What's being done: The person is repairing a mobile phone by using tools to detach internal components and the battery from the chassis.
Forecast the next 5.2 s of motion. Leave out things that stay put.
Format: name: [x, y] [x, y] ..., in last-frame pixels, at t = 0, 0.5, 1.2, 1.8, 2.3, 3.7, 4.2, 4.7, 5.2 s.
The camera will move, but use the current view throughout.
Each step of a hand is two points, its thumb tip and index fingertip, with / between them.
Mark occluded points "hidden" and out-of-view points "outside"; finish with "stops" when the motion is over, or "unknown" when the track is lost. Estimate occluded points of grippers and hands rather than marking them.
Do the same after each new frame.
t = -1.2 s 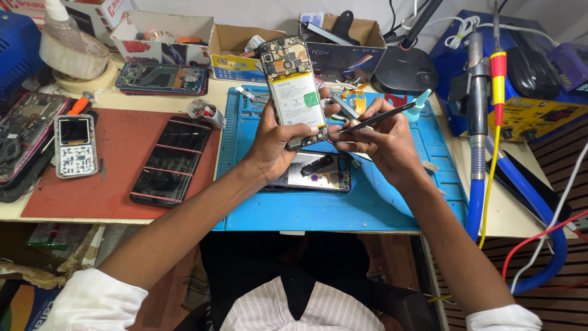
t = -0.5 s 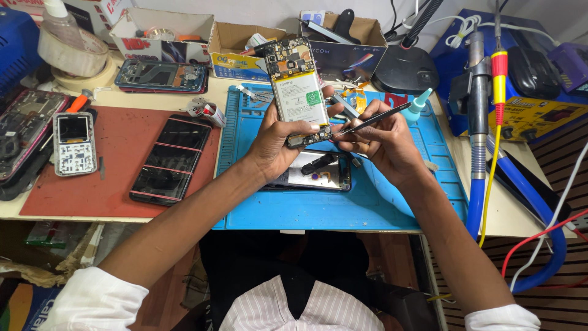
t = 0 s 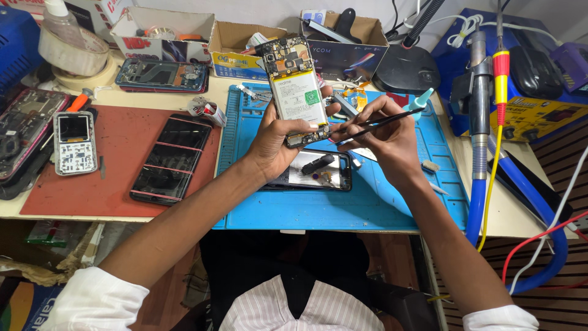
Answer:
opened smartphone chassis with white battery: [295, 91] [298, 92] [299, 94] [297, 92] [306, 81] [312, 159] [309, 160] stops
thin black tweezers: [379, 123] [380, 128] [381, 130] [395, 119] [388, 124] [404, 115] [377, 142] [377, 149] [377, 150]
left hand: [311, 130]/[318, 83] [314, 132]/[320, 85] [314, 131]/[318, 86] [315, 118]/[318, 82] [267, 85]/[320, 67] [324, 136]/[336, 108] [325, 132]/[334, 110] [328, 133]/[336, 112] [329, 135]/[337, 113]
right hand: [350, 127]/[364, 120] [349, 127]/[362, 121] [349, 129]/[364, 122] [370, 118]/[374, 107] [359, 114]/[351, 118] [406, 94]/[374, 106] [349, 138]/[353, 129] [345, 143]/[348, 134] [345, 144]/[349, 137]

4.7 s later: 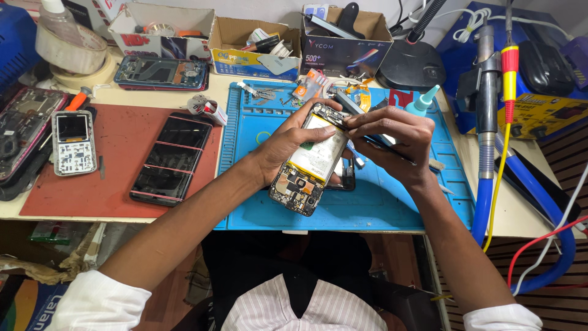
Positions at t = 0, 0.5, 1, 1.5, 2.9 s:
thin black tweezers: [382, 146] [383, 147] [383, 148] [385, 153] [393, 153]
left hand: [332, 130]/[340, 108] [333, 132]/[341, 109] [333, 133]/[341, 108] [294, 82]/[347, 108] [287, 84]/[354, 114]

